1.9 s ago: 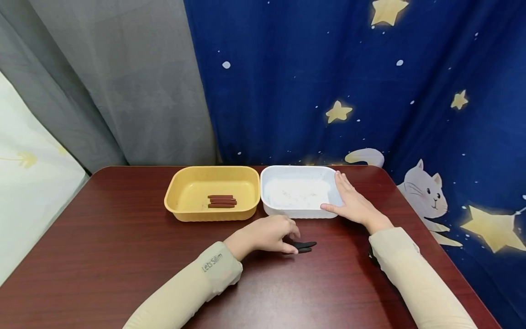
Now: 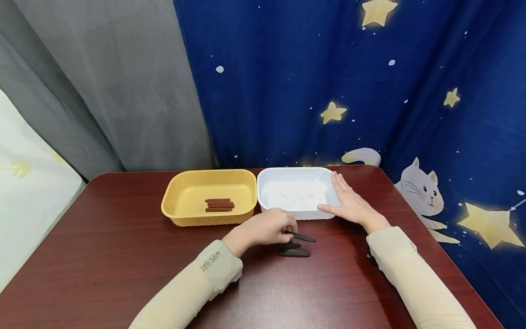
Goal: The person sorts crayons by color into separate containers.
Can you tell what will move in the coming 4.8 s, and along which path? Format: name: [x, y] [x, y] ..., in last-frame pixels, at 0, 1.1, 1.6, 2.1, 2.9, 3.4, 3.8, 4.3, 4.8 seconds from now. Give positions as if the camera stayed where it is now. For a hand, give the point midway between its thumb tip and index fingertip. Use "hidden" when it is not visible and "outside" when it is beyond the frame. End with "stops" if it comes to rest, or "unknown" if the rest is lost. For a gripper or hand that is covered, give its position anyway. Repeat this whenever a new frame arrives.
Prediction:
black crayon: [302, 238] [301, 207] [299, 200] [304, 196] [299, 203] stops
left hand: [288, 238] [289, 207] [286, 199] [291, 197] [287, 202] [290, 194] [289, 193] [290, 214] [288, 241]

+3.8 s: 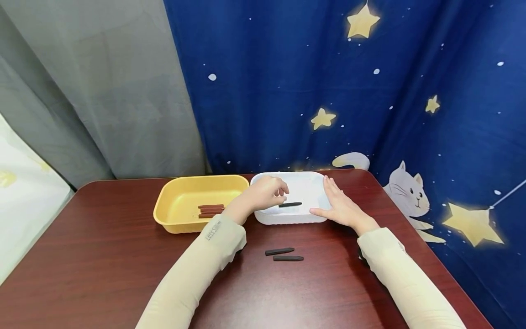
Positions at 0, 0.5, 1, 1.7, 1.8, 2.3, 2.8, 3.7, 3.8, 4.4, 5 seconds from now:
black crayon: [279, 250] [279, 250] [279, 250] [285, 250] [285, 250] [286, 250] [289, 247] [297, 226] [298, 223] [297, 207] [289, 198]
left hand: [282, 196] [283, 217] [281, 243] [274, 252] [274, 252] [273, 250] [276, 248] [287, 226] [287, 223] [286, 207] [279, 199]

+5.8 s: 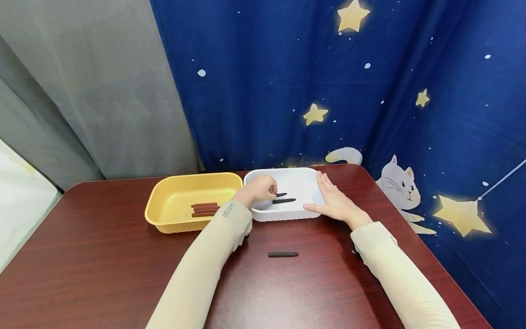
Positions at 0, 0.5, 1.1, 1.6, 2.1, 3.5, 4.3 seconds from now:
left hand: [270, 196] [273, 193] [277, 202] [283, 222] [284, 244] [278, 258] [273, 251]

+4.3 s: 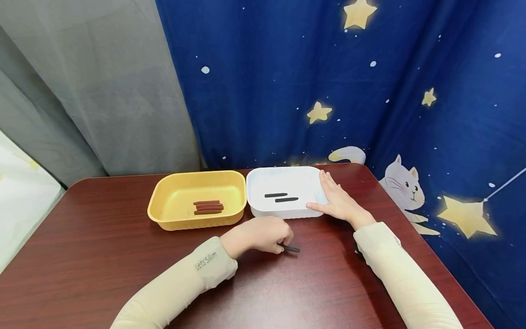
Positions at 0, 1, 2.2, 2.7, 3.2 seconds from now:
black crayon: [289, 249] [286, 216] [279, 195] stops
left hand: [276, 250] [274, 218] [269, 197] stops

